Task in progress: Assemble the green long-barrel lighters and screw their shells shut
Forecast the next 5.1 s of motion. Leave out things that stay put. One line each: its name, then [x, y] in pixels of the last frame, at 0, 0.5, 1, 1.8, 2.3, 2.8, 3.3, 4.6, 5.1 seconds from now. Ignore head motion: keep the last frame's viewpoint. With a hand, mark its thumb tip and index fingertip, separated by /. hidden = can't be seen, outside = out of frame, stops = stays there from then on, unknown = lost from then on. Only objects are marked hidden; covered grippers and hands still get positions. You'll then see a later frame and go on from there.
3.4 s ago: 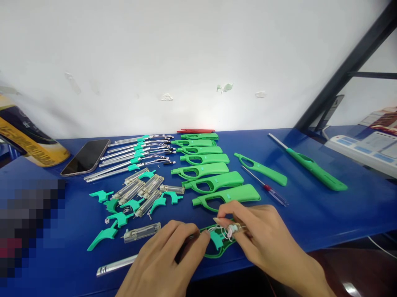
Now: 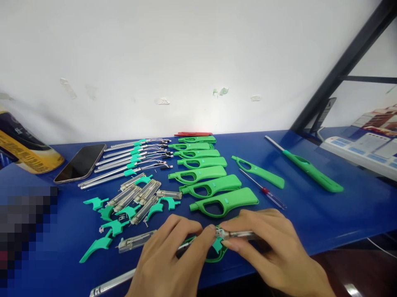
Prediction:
clear fuel tank with white valve: [238, 234] [239, 240] [239, 238] [239, 241] [240, 240] [237, 236] [236, 220] [231, 221] [232, 220]
left hand: [191, 238]/[212, 228] [191, 241]/[212, 232] [199, 239]/[212, 238] [195, 247]/[210, 242] [200, 238]/[214, 243] [203, 244]/[213, 235] [189, 247]/[205, 243] [187, 251]/[203, 238] [201, 252]/[206, 220]
right hand: [226, 241]/[224, 233] [227, 249]/[222, 237] [228, 247]/[224, 234] [227, 253]/[220, 236] [228, 250]/[223, 237] [229, 244]/[223, 233] [228, 215]/[225, 220] [220, 224]/[219, 222] [220, 223]/[220, 222]

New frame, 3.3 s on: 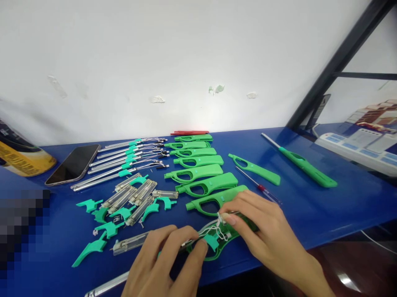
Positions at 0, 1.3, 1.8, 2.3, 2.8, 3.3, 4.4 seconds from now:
clear fuel tank with white valve: [232, 218] [227, 219] [228, 219] [233, 217] [231, 224] [233, 225] [233, 228]
left hand: [185, 247]/[201, 242] [183, 251]/[199, 237] [198, 251]/[202, 219] [190, 252]/[201, 225] [176, 255]/[208, 231] [182, 256]/[209, 234] [190, 256]/[210, 234]
right hand: [223, 213]/[221, 219] [216, 223]/[215, 220] [216, 222]/[216, 220] [223, 217]/[218, 214] [230, 232]/[218, 212] [235, 224]/[226, 221] [237, 229]/[224, 227]

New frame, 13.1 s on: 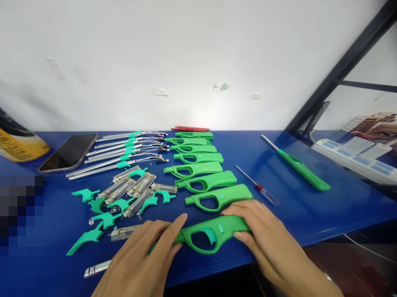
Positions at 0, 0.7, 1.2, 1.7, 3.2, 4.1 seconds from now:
green lighter shell cover half: [215, 231] [213, 233] [292, 187] [343, 264] [261, 279] [254, 280]
left hand: [176, 252]/[184, 215] [172, 248]/[181, 211] [160, 248]/[185, 230] [160, 249]/[186, 231] [155, 245]/[187, 232] [154, 249]/[188, 237]
right hand: [235, 231]/[224, 218] [236, 234]/[225, 218] [290, 215]/[270, 191] [297, 224]/[292, 240] [233, 247]/[217, 248] [227, 254]/[217, 251]

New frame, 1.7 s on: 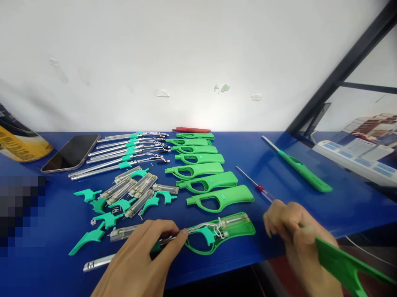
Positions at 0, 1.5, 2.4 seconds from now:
green lighter shell cover half: [344, 266] [262, 280] [255, 281]
right hand: [299, 225]/[294, 241] [234, 248]/[218, 249] [228, 254]/[219, 252]

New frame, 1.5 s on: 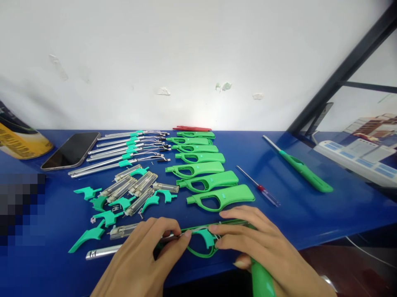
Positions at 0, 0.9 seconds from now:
right hand: [235, 247]/[218, 248] [228, 254]/[219, 251]

